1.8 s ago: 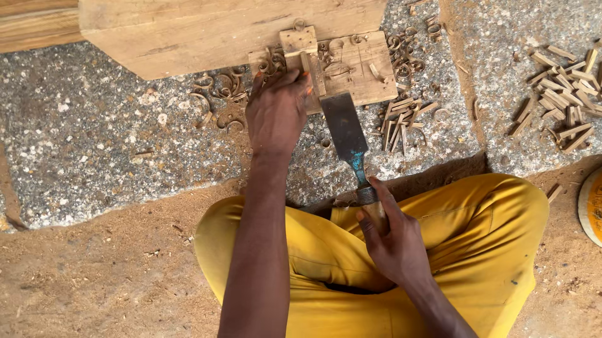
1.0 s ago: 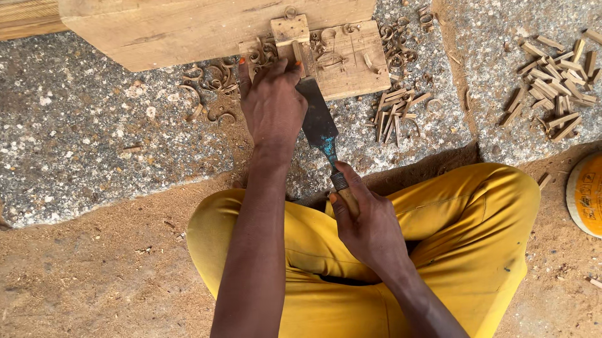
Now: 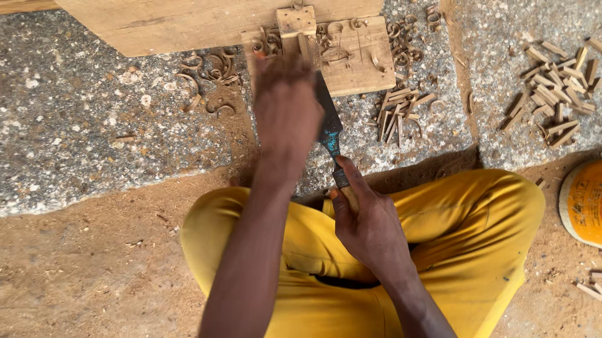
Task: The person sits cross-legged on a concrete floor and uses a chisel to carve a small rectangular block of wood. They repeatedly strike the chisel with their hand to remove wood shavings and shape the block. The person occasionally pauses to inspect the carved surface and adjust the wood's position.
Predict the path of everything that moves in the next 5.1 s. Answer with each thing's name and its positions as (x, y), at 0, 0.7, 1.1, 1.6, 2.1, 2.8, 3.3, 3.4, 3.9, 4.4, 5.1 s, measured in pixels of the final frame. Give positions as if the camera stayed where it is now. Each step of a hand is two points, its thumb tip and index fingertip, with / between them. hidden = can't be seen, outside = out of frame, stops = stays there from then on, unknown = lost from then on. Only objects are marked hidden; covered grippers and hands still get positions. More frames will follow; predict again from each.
wide chisel with wooden handle: (331, 141) (311, 107) (320, 106) (385, 101) (355, 142) (348, 143) (335, 139) (334, 139) (331, 138) (329, 139) (312, 112)
left hand: (296, 88)/(306, 70) (309, 79)/(308, 70) (293, 100)/(285, 47) (290, 58)/(293, 31) (294, 72)/(312, 51) (283, 77)/(302, 61) (291, 87)/(303, 59) (291, 84)/(304, 58) (292, 83)/(301, 56) (316, 116)/(313, 105) (314, 94)/(312, 85)
right hand: (335, 196)/(341, 156) (318, 154)/(319, 114) (319, 158)/(327, 115) (374, 163)/(383, 129) (355, 191)/(363, 162) (349, 199)/(358, 158) (339, 196)/(346, 158) (337, 197)/(344, 159) (334, 196)/(341, 156) (331, 192)/(339, 153) (316, 152)/(319, 129)

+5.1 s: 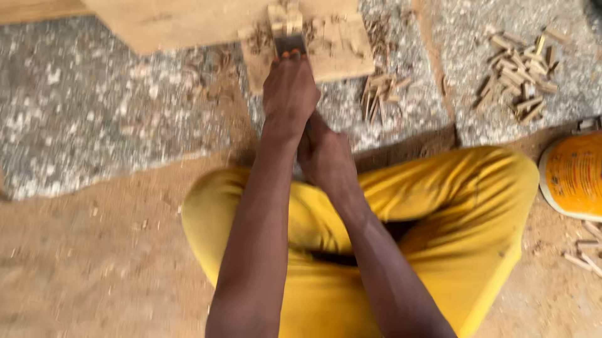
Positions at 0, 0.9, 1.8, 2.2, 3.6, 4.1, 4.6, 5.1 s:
wide chisel with wooden handle: (303, 101) (310, 92) (334, 114) (324, 121) (314, 113) (307, 87) (345, 96) (325, 109)
small rectangular wooden stick: hidden (284, 72) (291, 48) (288, 43) (288, 44) (294, 45) (300, 45) (292, 38)
left hand: (305, 86)/(302, 79) (286, 84)/(291, 61) (281, 92)/(277, 43) (284, 91)/(289, 45) (286, 97)/(298, 62) (286, 73)/(300, 52) (289, 92)/(287, 36) (274, 68)/(291, 39)
right hand: (307, 135)/(309, 115) (312, 135)/(316, 102) (335, 156)/(343, 128) (326, 167)/(332, 138) (314, 154)/(319, 122) (304, 129)/(306, 93) (341, 137)/(349, 113) (328, 159)/(334, 127)

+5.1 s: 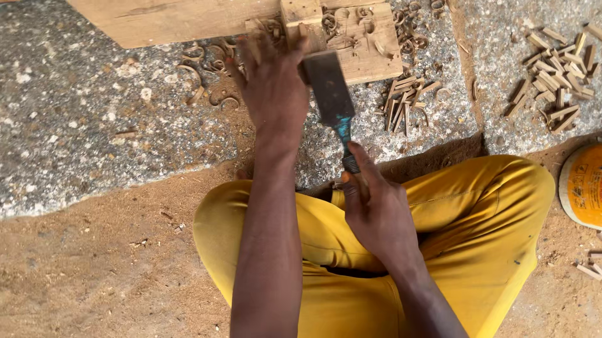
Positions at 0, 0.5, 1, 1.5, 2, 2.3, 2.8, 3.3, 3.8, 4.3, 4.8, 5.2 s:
wide chisel with wooden handle: (342, 125) (325, 104) (355, 105) (358, 134) (359, 135) (359, 134) (364, 137) (339, 140) stops
small rectangular wooden stick: (304, 38) (302, 42) (301, 46) (296, 47) (302, 47) (307, 62) (310, 49) (309, 45) stops
left hand: (282, 71)/(302, 37) (289, 89)/(312, 63) (294, 83)/(299, 39) (292, 71)/(305, 56) (303, 70)/(306, 61) (311, 74)/(309, 67) (295, 75)/(310, 64) (298, 84)/(307, 59) stops
right hand: (345, 181)/(352, 145) (326, 155)/(332, 121) (357, 160)/(360, 126) (360, 181)/(366, 152) (362, 183)/(366, 151) (362, 183)/(366, 152) (362, 190)/(371, 153) (344, 194)/(350, 159) stops

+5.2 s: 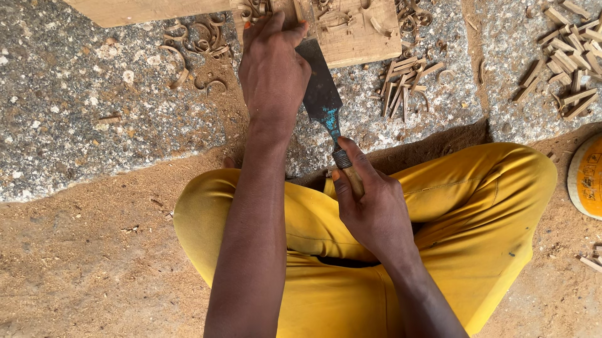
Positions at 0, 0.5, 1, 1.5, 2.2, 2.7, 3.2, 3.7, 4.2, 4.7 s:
wide chisel with wooden handle: (330, 118) (327, 117) (309, 74) (357, 88) (345, 117) (344, 112) (332, 97) (316, 72) (359, 98) (344, 73)
left hand: (290, 52)/(299, 28) (327, 100)/(326, 92) (310, 60)/(313, 55) (280, 62)/(280, 21) (290, 56)/(302, 25) (292, 51)/(300, 26) (293, 77)/(312, 44) (295, 57)/(303, 22) (288, 52)/(298, 22) (290, 58)/(294, 25)
right hand: (334, 176)/(341, 139) (337, 174)/(341, 130) (312, 127)/(312, 101) (354, 147)/(360, 116) (349, 174)/(355, 137) (348, 167)/(356, 129) (333, 147)/(339, 108) (318, 128)/(321, 89) (358, 150)/(369, 119) (348, 131)/(356, 94)

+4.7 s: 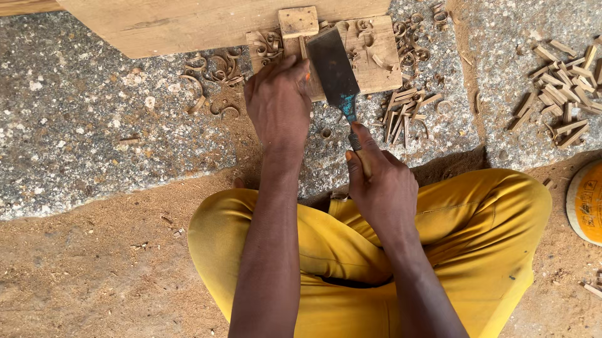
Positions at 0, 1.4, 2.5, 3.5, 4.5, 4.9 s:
wide chisel with wooden handle: (347, 104) (351, 134) (339, 141) (330, 142) (360, 123) (355, 130)
left hand: (298, 90)/(302, 62) (295, 81)/(301, 59) (295, 87)/(304, 60) (327, 119)/(324, 111) (297, 71)/(302, 49) (295, 72)/(308, 46)
right hand: (351, 156)/(358, 123) (351, 187)/(362, 151) (346, 192)/(352, 161) (339, 191)/(343, 155) (362, 165)/(371, 138) (359, 177)/(366, 147)

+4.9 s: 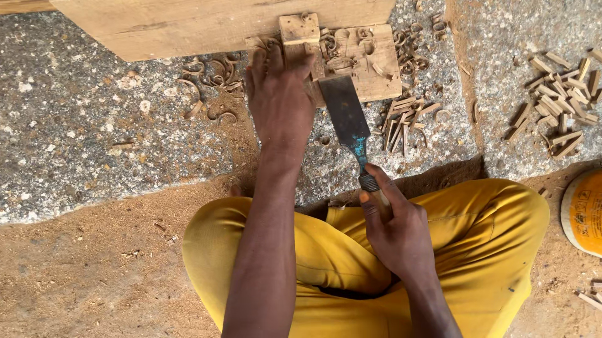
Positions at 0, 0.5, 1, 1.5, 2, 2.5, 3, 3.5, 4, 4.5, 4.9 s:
wide chisel with wooden handle: (358, 147) (350, 149) (348, 149) (340, 133) (329, 118) (365, 154) (352, 154) (350, 151) (350, 150) (356, 146) (344, 144)
left hand: (297, 83)/(311, 57) (292, 89)/(309, 58) (291, 91)/(309, 58) (296, 106)/(316, 78) (297, 96)/(314, 71) (298, 98)/(313, 66) (302, 98)/(315, 70) (301, 99)/(314, 69) (302, 96)/(312, 68) (303, 95)/(310, 70) (380, 130)/(409, 100)
right hand: (361, 196)/(369, 165) (356, 201)/(363, 168) (354, 200)/(360, 168) (346, 184)/(350, 149) (332, 171)/(335, 138) (369, 202)/(375, 174) (357, 204)/(362, 174) (355, 202)/(360, 171) (358, 199)/(361, 169) (369, 193)/(365, 158) (361, 192)/(365, 158)

